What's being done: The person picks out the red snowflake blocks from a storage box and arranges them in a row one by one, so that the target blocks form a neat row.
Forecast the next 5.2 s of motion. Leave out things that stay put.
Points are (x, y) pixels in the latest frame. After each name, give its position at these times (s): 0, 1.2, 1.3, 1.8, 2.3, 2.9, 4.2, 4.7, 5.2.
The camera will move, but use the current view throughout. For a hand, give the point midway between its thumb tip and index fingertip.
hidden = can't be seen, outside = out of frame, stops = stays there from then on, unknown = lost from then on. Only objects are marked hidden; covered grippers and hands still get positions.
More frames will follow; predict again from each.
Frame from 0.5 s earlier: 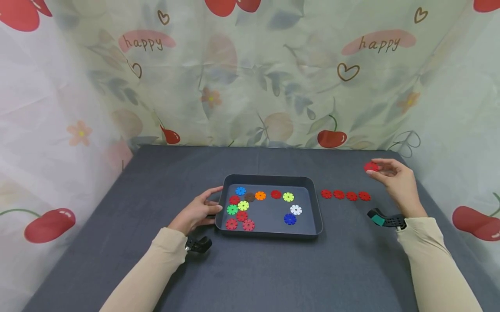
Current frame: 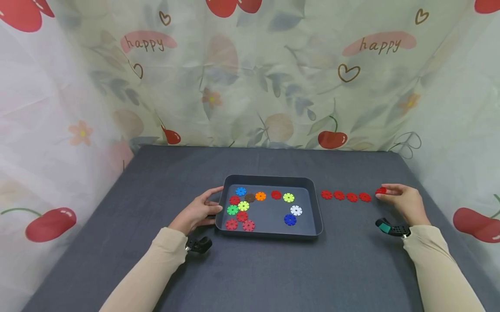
red snowflake block: (249, 226) (249, 226) (249, 226) (249, 226) (249, 226) (249, 226) (248, 226) (250, 223) (270, 202)
right hand: (372, 189) (373, 196) (373, 196) (373, 196) (359, 177) (277, 189) (245, 225) (247, 222) (265, 203)

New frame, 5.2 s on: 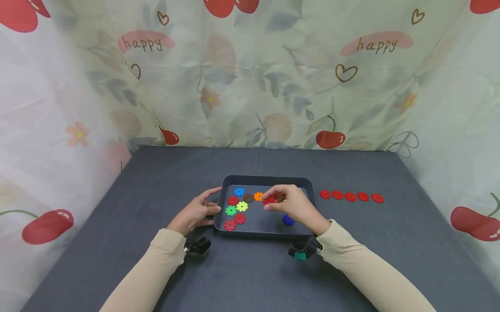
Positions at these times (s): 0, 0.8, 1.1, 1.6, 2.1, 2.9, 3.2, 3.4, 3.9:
red snowflake block: (269, 201) (331, 184) (333, 195) (328, 205) stops
right hand: (263, 203) (324, 182) (326, 194) (322, 203) (322, 205) (322, 204) (319, 189) (307, 178) (274, 180)

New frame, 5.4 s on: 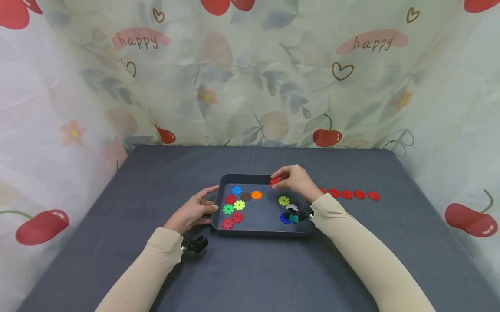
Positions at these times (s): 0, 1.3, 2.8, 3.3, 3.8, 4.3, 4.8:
red snowflake block: (275, 181) (342, 194) (338, 206) stops
right hand: (272, 182) (333, 192) (332, 204) (331, 199) (304, 178) (257, 195) (234, 210)

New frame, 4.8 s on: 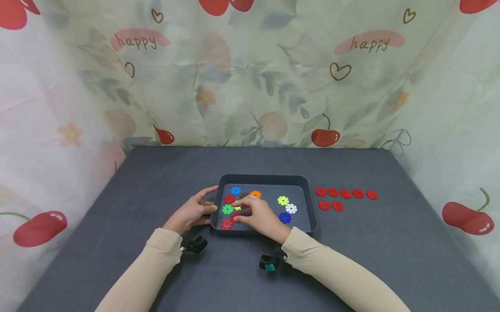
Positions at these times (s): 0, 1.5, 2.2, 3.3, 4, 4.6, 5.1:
red snowflake block: (235, 216) (243, 213) (274, 186) (350, 197) (351, 204) stops
right hand: (233, 210) (238, 209) (268, 186) (342, 196) (343, 204) (343, 204) (340, 197)

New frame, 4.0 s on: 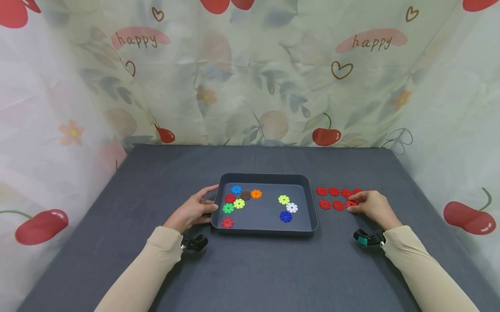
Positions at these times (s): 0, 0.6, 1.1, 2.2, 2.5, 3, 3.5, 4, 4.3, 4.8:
red snowflake block: (227, 223) (227, 223) (227, 223) (227, 223) (227, 223) (226, 223) (230, 219) (240, 201) (266, 182) (321, 165)
right hand: (344, 203) (344, 203) (341, 197) (234, 206) (228, 215) (227, 219) (229, 217) (237, 201) (260, 184) (312, 166)

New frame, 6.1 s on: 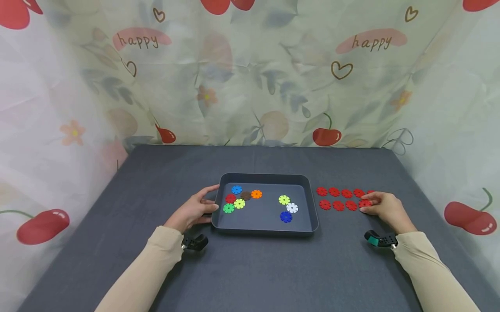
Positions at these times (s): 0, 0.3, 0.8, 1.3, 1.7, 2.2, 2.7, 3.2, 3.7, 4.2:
right hand: (356, 203) (356, 203) (356, 203) (355, 203) (356, 197) (312, 159) (245, 167) (230, 190) (231, 197) (233, 197)

